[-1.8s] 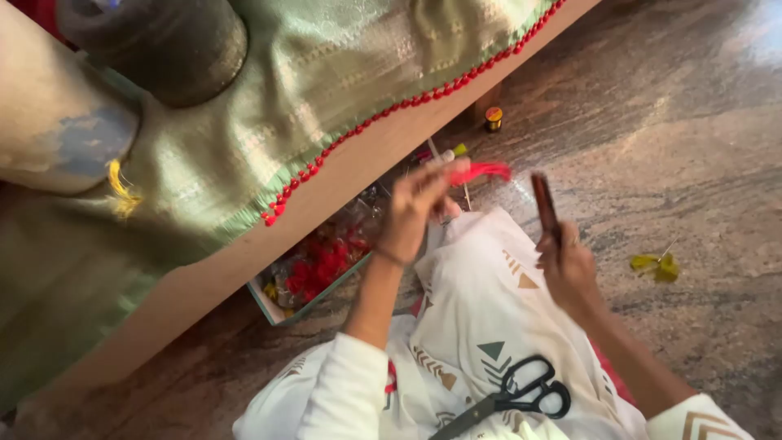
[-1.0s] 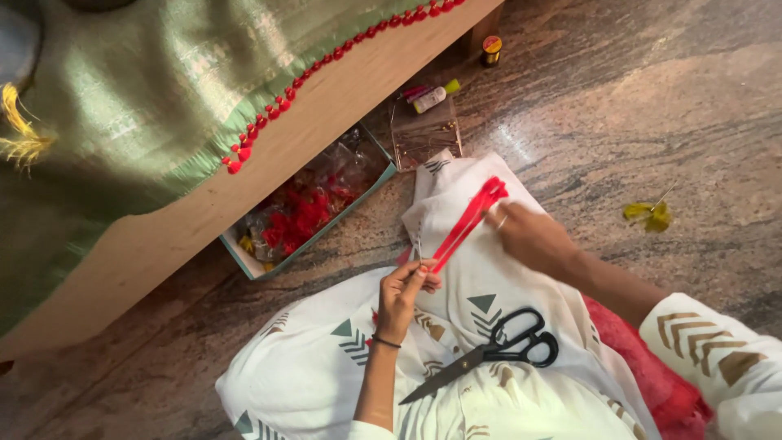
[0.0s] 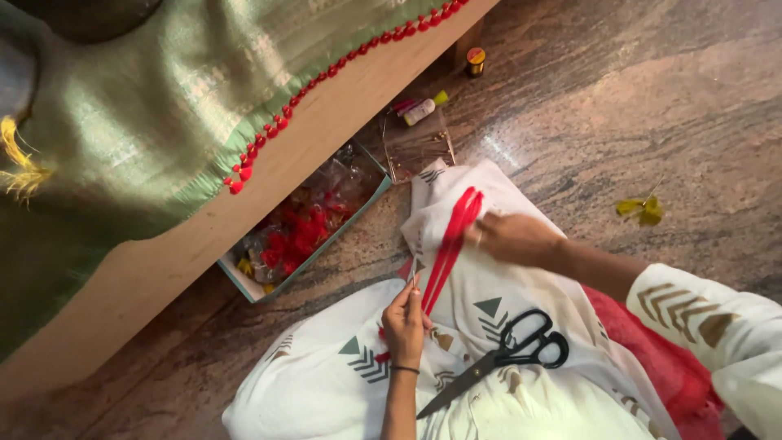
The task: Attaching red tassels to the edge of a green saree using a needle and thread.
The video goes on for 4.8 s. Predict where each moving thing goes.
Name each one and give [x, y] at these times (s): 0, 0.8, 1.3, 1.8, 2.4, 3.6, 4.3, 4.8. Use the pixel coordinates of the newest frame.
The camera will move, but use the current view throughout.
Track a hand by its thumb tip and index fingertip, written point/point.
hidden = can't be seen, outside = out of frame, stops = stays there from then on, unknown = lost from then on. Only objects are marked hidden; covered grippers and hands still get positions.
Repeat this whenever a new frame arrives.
red thread bundle: [450, 247] [450, 254] [456, 247] [450, 255] [447, 250] [332, 237] [276, 255] [287, 256]
metal needle: [413, 270] [422, 288] [422, 296] [422, 309] [418, 308] hidden hidden hidden
left hand: [417, 291]/[421, 276] [426, 297]/[424, 283] [425, 302]/[423, 292] [428, 308]/[424, 298] [422, 304]/[420, 297] [279, 237]/[274, 224] [226, 217]/[234, 219] [222, 220]/[231, 219]
right hand: [481, 237]/[470, 225] [490, 230]/[488, 220] [502, 225]/[497, 218] [509, 224]/[507, 214] [506, 196]/[508, 200] [308, 214]/[308, 215] [265, 225]/[260, 223] [263, 225]/[259, 224]

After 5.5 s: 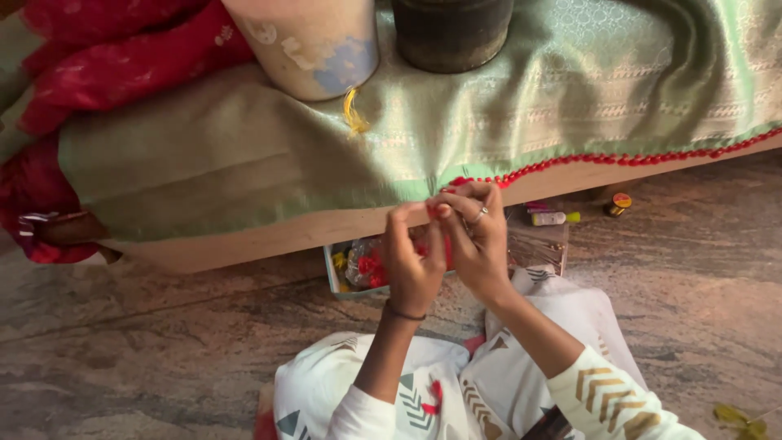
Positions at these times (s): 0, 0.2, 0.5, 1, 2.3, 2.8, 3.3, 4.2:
red thread bundle: [446, 244] [451, 252] [445, 260] [436, 247] [449, 122] [451, 123] [490, 131] [432, 275]
metal needle: hidden hidden hidden [432, 180] hidden hidden hidden [461, 332]
left hand: [432, 215]/[418, 210] [438, 213]/[438, 188] [434, 213]/[434, 193] [424, 205]/[435, 196] [408, 206]/[432, 199] [411, 208]/[432, 202] [422, 218]/[426, 206] [421, 218]/[403, 225]
right hand: [442, 209]/[436, 201] [446, 211]/[439, 198] [432, 203]/[425, 194] [431, 169]/[426, 172] unknown

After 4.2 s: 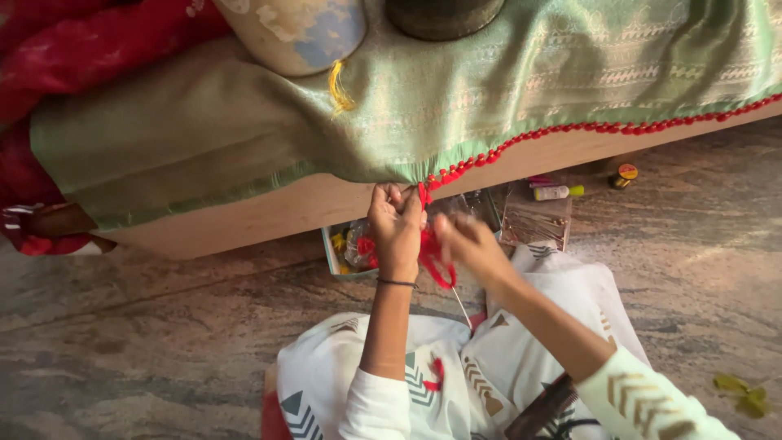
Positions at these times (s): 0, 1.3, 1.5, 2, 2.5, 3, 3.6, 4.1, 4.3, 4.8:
brown comb: [542, 407] [542, 407] [579, 400] [551, 182] [541, 177] [524, 241] [532, 216] [543, 414] stops
red thread bundle: [431, 251] [437, 199] [446, 215] [440, 221] [445, 231] [422, 220] [449, 228] [439, 217] [450, 232] [434, 230]
left hand: [417, 190]/[399, 198] [432, 173]/[444, 175] [430, 174]/[444, 178] [432, 175]/[443, 182] [424, 176]/[434, 182] [424, 179]/[427, 172] [430, 179]/[438, 179] [436, 198]/[442, 197] [438, 205]/[447, 203] [414, 207]/[411, 194]
right hand: [437, 227]/[435, 242] [538, 362]/[521, 336] [560, 410]/[542, 392] [502, 193]/[473, 175] [494, 198]/[467, 180] [479, 222]/[478, 224] [472, 213]/[453, 206] [518, 377]/[507, 367] [477, 250]/[475, 242] [435, 208]/[424, 213]

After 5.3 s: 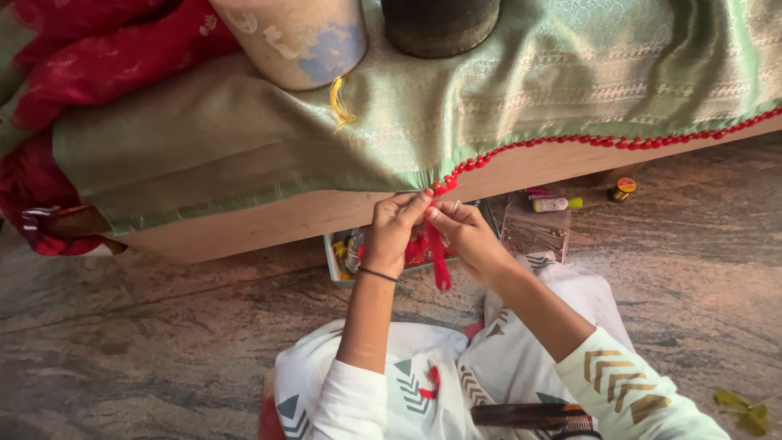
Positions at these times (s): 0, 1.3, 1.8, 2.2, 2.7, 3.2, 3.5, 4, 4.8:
red thread bundle: [436, 247] [435, 229] [437, 241] stops
right hand: [429, 213]/[421, 219] [439, 205]/[427, 207] [453, 182]/[456, 179] [380, 120]/[378, 122] [404, 129]/[401, 129] [374, 120]/[373, 114] [383, 124]/[385, 124] [405, 156]/[403, 151] [386, 120]/[385, 118]

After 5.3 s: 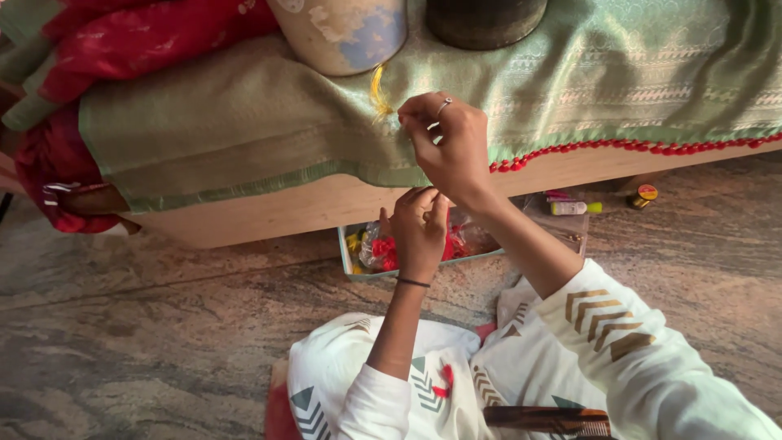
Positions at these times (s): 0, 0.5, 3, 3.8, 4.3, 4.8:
red thread bundle: [448, 242] [447, 238] [436, 236] [441, 226] [444, 227] [459, 229]
thin gold thread strand: hidden [401, 126] hidden outside hidden hidden
left hand: [443, 194]/[447, 201] [441, 193]/[440, 208] [441, 188]/[440, 188] [439, 191]/[435, 189] [440, 188]/[438, 188] [454, 188]/[450, 188]
right hand: [408, 114]/[404, 109] [405, 131]/[405, 126] outside outside outside unknown

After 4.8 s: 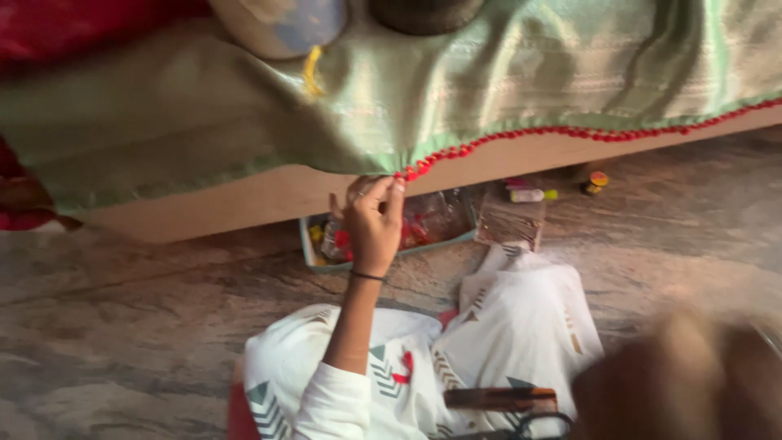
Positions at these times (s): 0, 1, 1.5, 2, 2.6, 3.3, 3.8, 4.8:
red thread bundle: [406, 222] [410, 231] [379, 213] [391, 231] [379, 221] [394, 233] [377, 216] [388, 220]
thin gold thread strand: hidden [409, 164] [361, 172] [395, 196] [364, 180] [398, 193] [367, 170] [406, 203]
left hand: [400, 182]/[397, 182] [402, 193]/[407, 195] [388, 192]/[384, 188] [385, 198]/[395, 197] [387, 194]/[385, 193] [385, 194]/[392, 194] [385, 190]/[383, 187] [396, 195]/[393, 192]

